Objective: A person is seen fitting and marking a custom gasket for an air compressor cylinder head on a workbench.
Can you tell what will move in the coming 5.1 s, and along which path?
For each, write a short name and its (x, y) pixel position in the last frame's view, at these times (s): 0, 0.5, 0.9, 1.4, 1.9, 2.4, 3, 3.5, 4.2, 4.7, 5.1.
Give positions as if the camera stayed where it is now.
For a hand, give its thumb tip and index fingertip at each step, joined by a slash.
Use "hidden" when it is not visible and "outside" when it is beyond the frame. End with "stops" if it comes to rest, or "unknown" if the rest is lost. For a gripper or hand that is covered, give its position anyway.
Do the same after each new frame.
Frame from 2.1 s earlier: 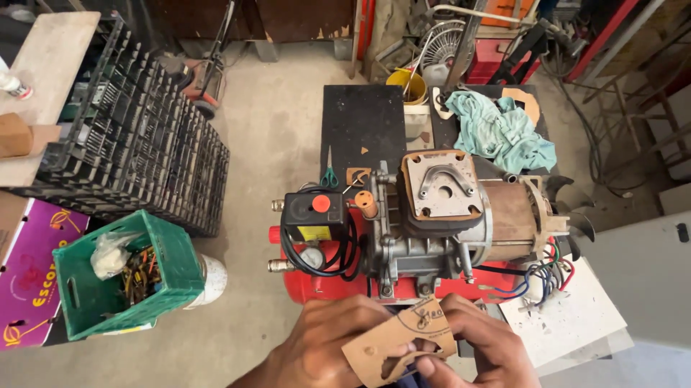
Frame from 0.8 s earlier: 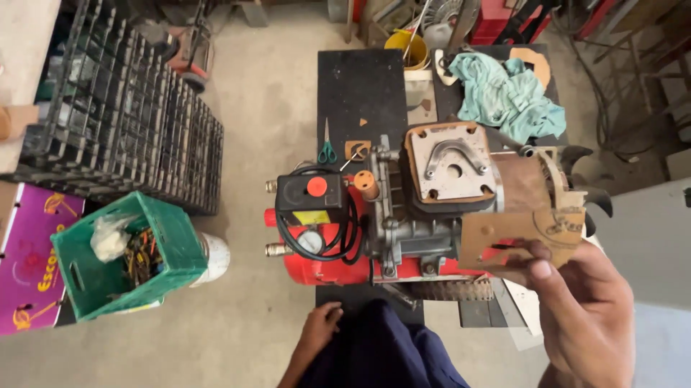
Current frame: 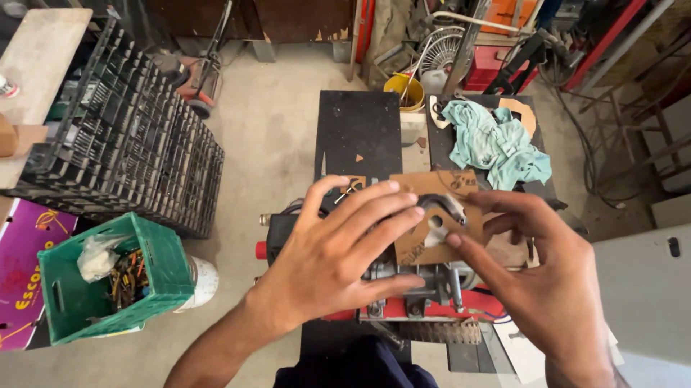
left hand: (428, 288)/(420, 211) (422, 260)/(424, 214) (425, 263)/(427, 216) (406, 252)/(428, 231) (394, 236)/(409, 231) (407, 234)/(425, 215) (400, 226)/(423, 214) (400, 219)/(417, 210) (392, 245)/(414, 229) (398, 243)/(406, 225) (398, 241)/(402, 223)
right hand: (450, 242)/(472, 206) (467, 272)/(457, 229) (468, 273)/(458, 230) (464, 247)/(453, 233) (476, 244)/(460, 237) (463, 241)/(451, 232) (464, 259)/(473, 238) (469, 264)/(473, 231) (461, 239)/(449, 243) (467, 245)/(450, 239) (473, 246)/(454, 240)

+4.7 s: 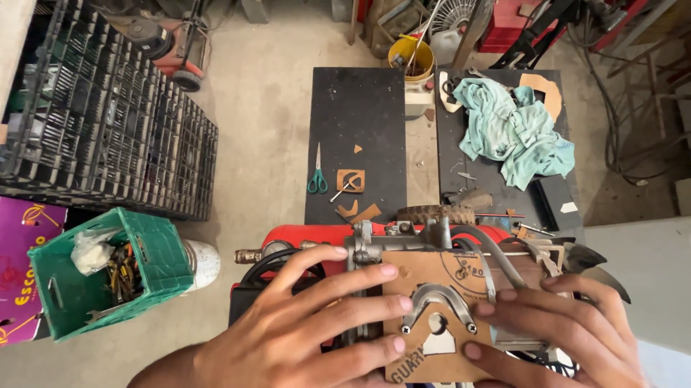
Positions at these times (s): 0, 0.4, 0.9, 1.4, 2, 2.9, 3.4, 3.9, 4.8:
left hand: (388, 377)/(399, 350) (387, 379)/(394, 345) (389, 385)/(401, 346) (384, 371)/(405, 340) (379, 375)/(393, 350) outside/(421, 331) outside/(418, 330) outside/(416, 346) (384, 375)/(411, 334)
right hand: (480, 353)/(459, 342) (489, 365)/(464, 348) (478, 353)/(458, 343) (479, 338)/(469, 316) (491, 362)/(474, 345) outside/(448, 320) outside/(449, 321) outside/(486, 324) (516, 324)/(524, 317)

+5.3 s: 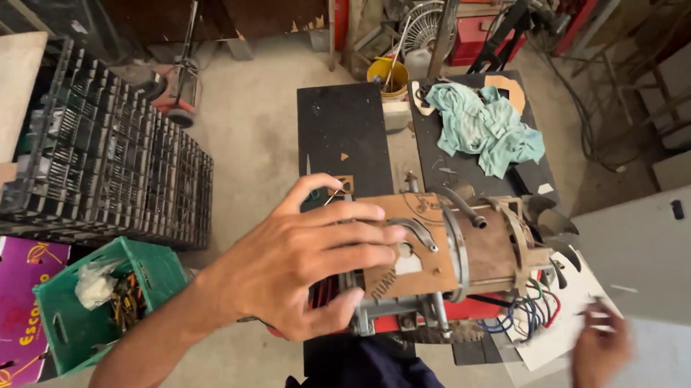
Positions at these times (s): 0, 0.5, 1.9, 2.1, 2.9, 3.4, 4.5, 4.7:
brown cardboard gasket with cutout: (406, 246) (398, 244) (391, 242) stops
silver metal-handled knife: (600, 324) (583, 322) (466, 254) (450, 251) (448, 248) (448, 253) (441, 242) (444, 245)
left hand: (363, 297)/(395, 260) (362, 295)/(388, 261) (354, 285)/(391, 259) (357, 285)/(390, 258) (354, 281)/(390, 257) stops
right hand: (588, 321)/(593, 306) (565, 323)/(573, 302) (419, 267)/(427, 244) (406, 264)/(429, 238) (405, 259)/(414, 245) (409, 261)/(414, 248) (406, 257)/(412, 245) (405, 256)/(410, 244)

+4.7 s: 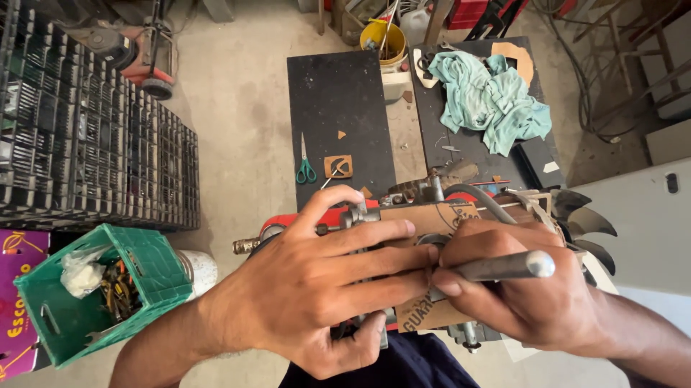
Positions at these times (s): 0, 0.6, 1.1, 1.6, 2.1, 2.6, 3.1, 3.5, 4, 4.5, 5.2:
silver metal-handled knife: (493, 267) (508, 253) (497, 264) (486, 277) (515, 267) (500, 279) (509, 260) (498, 273) (510, 261) (491, 282) (488, 297)
right hand: (446, 279)/(450, 263) (457, 279)/(453, 259) (454, 282)/(452, 265) (452, 286)/(453, 272) (472, 282)/(463, 265) (465, 292)/(457, 278) (471, 283)/(460, 272) (463, 288)/(459, 281) (468, 281)/(459, 269) (458, 294)/(457, 282) (444, 296)/(449, 280)

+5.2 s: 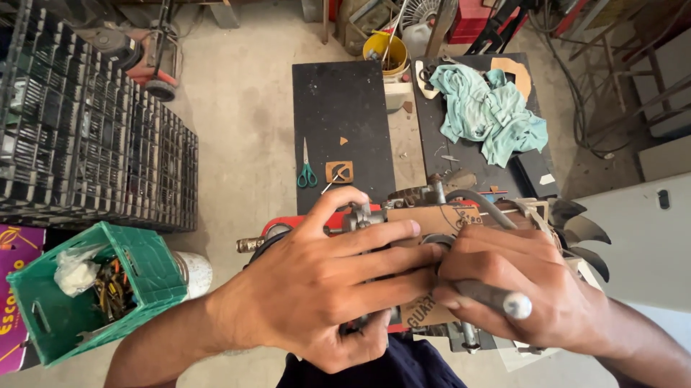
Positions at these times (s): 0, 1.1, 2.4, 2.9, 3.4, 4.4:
brown cardboard gasket with cutout: (437, 266) (451, 274) (457, 273) (457, 272) (454, 275) (441, 266)
silver metal-handled knife: (486, 294) (680, 356) hidden hidden hidden hidden
left hand: (396, 314)/(433, 283) (440, 345)/(435, 284) (391, 298)/(420, 276) (406, 310)/(379, 234) (410, 252)/(393, 256) (408, 229)/(394, 251)
right hand: (445, 293)/(449, 279) (670, 360)/(641, 361) (477, 325)/(479, 321) (502, 319)/(516, 314) (565, 326)/(549, 306) (485, 295)/(490, 326)

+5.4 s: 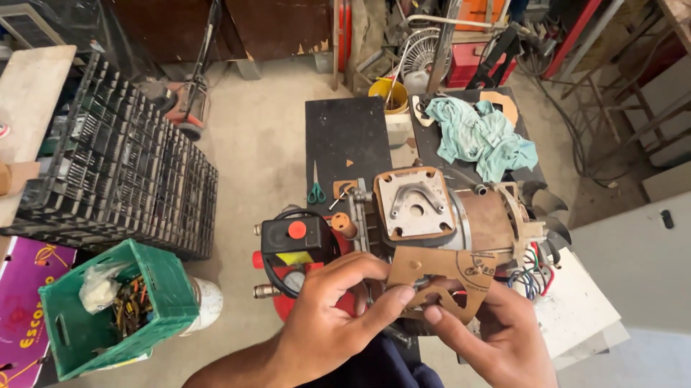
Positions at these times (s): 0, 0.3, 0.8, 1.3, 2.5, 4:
brown cardboard gasket with cutout: (441, 283) (434, 314) (434, 340) (433, 359) (461, 273) (416, 209)
left hand: (407, 291)/(400, 290) (418, 339)/(416, 327) unknown
right hand: (429, 312)/(424, 293) (421, 342)/(419, 317) unknown

